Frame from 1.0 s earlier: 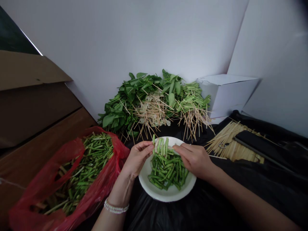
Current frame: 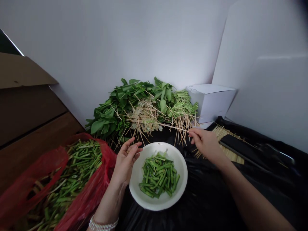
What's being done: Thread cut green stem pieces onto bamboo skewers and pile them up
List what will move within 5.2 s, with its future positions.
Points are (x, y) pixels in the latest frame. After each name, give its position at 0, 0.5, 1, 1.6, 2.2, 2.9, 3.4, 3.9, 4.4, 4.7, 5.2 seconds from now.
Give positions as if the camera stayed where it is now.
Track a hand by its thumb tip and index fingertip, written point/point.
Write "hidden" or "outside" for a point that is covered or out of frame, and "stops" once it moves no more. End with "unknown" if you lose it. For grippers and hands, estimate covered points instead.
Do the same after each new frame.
bamboo skewer with green stem pieces: (168, 126) (181, 112) hidden hidden hidden hidden hidden hidden hidden hidden hidden
bamboo skewer: hidden hidden hidden (195, 144) (181, 154) (184, 152) (187, 155) (188, 158) (187, 160) (184, 159) (181, 162)
green stem piece: hidden hidden hidden hidden hidden (152, 151) (152, 152) (154, 152) (154, 153) (151, 152) (158, 159)
left hand: (137, 145)/(134, 138) (142, 148)/(139, 140) (145, 149)/(142, 142) (152, 157)/(154, 155) (153, 170)/(157, 171) (152, 156)/(153, 152) (153, 156)/(154, 151) (155, 159)/(155, 154) (153, 157)/(152, 154) (152, 156)/(150, 156) (161, 165)/(159, 163)
right hand: (190, 133)/(187, 135) (192, 124)/(190, 127) (202, 133)/(200, 134) (192, 144)/(188, 146) (169, 154)/(165, 156) (171, 155)/(162, 152) (173, 154)/(163, 151) (169, 158)/(164, 154) (169, 158)/(162, 155) (170, 158)/(164, 156) (166, 164)/(161, 163)

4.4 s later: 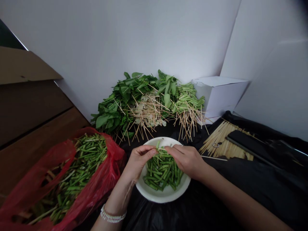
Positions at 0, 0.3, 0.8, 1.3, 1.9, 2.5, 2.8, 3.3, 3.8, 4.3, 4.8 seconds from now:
bamboo skewer: (192, 155) (189, 154) (185, 157) (187, 151) (187, 149) (187, 149) (188, 151) (189, 155) (186, 158) (184, 156) (187, 149)
green stem piece: (158, 147) (155, 146) (162, 153) (166, 147) (166, 145) (164, 147) (164, 148) (163, 150) (162, 152) (160, 152) (171, 143)
green stem piece: hidden hidden hidden hidden (149, 145) (150, 145) (150, 145) (151, 145) (159, 152) (157, 151) (169, 141)
left hand: (157, 151)/(156, 149) (156, 150)/(154, 150) (165, 159)/(163, 157) (163, 171)/(165, 169) (151, 146)/(152, 141) (151, 147)/(150, 142) (151, 147)/(149, 143) (153, 150)/(151, 145) (161, 155)/(159, 150) (160, 154)/(159, 151) (165, 163)/(169, 159)
right hand: (173, 153)/(166, 150) (174, 153)/(168, 151) (170, 158)/(165, 157) (177, 150)/(169, 147) (179, 148)/(168, 143) (178, 150)/(167, 145) (176, 150)/(167, 145) (174, 154)/(166, 149) (171, 158)/(164, 152) (172, 157)/(165, 154) (178, 147)/(171, 145)

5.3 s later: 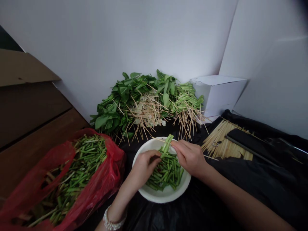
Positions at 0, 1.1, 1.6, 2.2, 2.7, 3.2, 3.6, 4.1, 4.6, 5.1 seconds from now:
bamboo skewer: (186, 149) (184, 152) (183, 155) (186, 151) (185, 151) (184, 152) (185, 152) (185, 152) (184, 154) (182, 155)
green stem piece: (168, 145) (165, 149) (164, 152) (167, 146) (168, 145) (166, 148) (166, 149) (166, 149) (166, 150) (164, 152)
green stem piece: (166, 144) (163, 148) (161, 151) (165, 145) (166, 144) (163, 147) (163, 148) (163, 148) (163, 149) (162, 152)
green stem piece: hidden (148, 143) (158, 150) (162, 144) (162, 143) (161, 146) (160, 147) (160, 148) (160, 149) (159, 151)
green stem piece: hidden hidden hidden hidden hidden (146, 144) (147, 145) (148, 144) (148, 146) (157, 151)
left hand: (161, 160)/(164, 158) (148, 146)/(147, 143) (159, 153)/(161, 151) (153, 161)/(160, 163) (155, 151)/(157, 148) (147, 145)/(148, 140) (148, 145)/(147, 141) (150, 146)/(149, 141) (148, 148)/(147, 144) (158, 153)/(157, 149)
right hand: (177, 147)/(170, 145) (175, 151)/(167, 149) (173, 153)/(167, 152) (175, 149)/(169, 147) (176, 148)/(169, 146) (174, 150)/(168, 149) (175, 151)/(168, 150) (175, 151)/(168, 151) (175, 152)/(167, 152) (172, 154)/(166, 155)

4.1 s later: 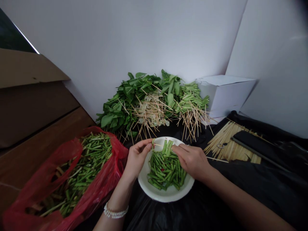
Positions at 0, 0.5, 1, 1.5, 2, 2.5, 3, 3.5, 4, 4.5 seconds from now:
green stem piece: (153, 142) (152, 144) (161, 150) (166, 143) (166, 142) (166, 142) (166, 143) (166, 142) (164, 145) (164, 145)
left hand: (154, 144)/(153, 140) (153, 146)/(152, 143) (162, 152)/(161, 149) (171, 180)/(167, 175) (158, 158)/(159, 157) (167, 167)/(170, 154) (166, 168)/(169, 165) (161, 152)/(161, 150) (150, 142)/(151, 140) (152, 143)/(151, 140)

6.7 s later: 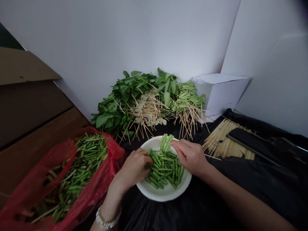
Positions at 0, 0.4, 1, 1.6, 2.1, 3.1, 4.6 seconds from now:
green stem piece: (170, 143) (171, 142) (168, 146) (167, 146) (167, 147) (166, 149) (168, 146)
green stem piece: (167, 142) (169, 141) (165, 145) (165, 146) (165, 146) (164, 148) (165, 145)
green stem piece: (165, 142) (166, 141) (162, 145) (162, 145) (162, 146) (161, 148) (162, 144)
green stem piece: (163, 141) (164, 140) (160, 144) (161, 145) (160, 145) (159, 147) (160, 144)
green stem piece: hidden hidden (148, 144) (148, 143) (148, 142) (157, 147) (158, 143)
left hand: (149, 168)/(153, 170) (156, 161)/(160, 161) (149, 144)/(148, 140) (149, 144)/(149, 140) (148, 143)/(149, 139) (155, 148)/(154, 146) (148, 144)/(149, 140)
right hand: (176, 147)/(171, 145) (177, 147)/(171, 144) (175, 149)/(169, 149) (175, 149)/(169, 149) (175, 150)/(169, 149) (175, 151)/(168, 150) (176, 149)/(169, 148)

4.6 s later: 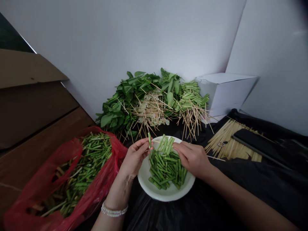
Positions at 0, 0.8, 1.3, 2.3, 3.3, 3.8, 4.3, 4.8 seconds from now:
bamboo skewer: (188, 151) (188, 151) (188, 152) (185, 142) (183, 144) (182, 149) stops
green stem piece: (171, 146) (170, 147) (170, 148) (173, 134) (169, 138) (166, 144) stops
green stem piece: (168, 145) (168, 146) (168, 147) (170, 133) (167, 137) (163, 143) stops
green stem piece: (166, 144) (165, 146) (165, 147) (168, 131) (165, 135) (160, 143) stops
green stem piece: (164, 144) (163, 145) (163, 146) (166, 130) (163, 134) (159, 142) stops
green stem piece: (161, 142) (160, 144) (161, 145) (163, 129) (160, 132) (156, 141) stops
green stem piece: (150, 141) (151, 142) (153, 142) (161, 128) (158, 132) (154, 140) stops
left hand: (152, 144)/(152, 139) (152, 144)/(151, 140) (153, 145)/(151, 143) (164, 157)/(168, 150) (160, 152)/(161, 148) (149, 143)/(148, 138) (148, 142)/(145, 138) (149, 144)/(147, 140)
right hand: (179, 149)/(172, 148) (178, 150)/(172, 150) (178, 151)/(172, 152) (183, 142)/(176, 139) (181, 145)/(174, 142) (179, 149)/(170, 146) stops

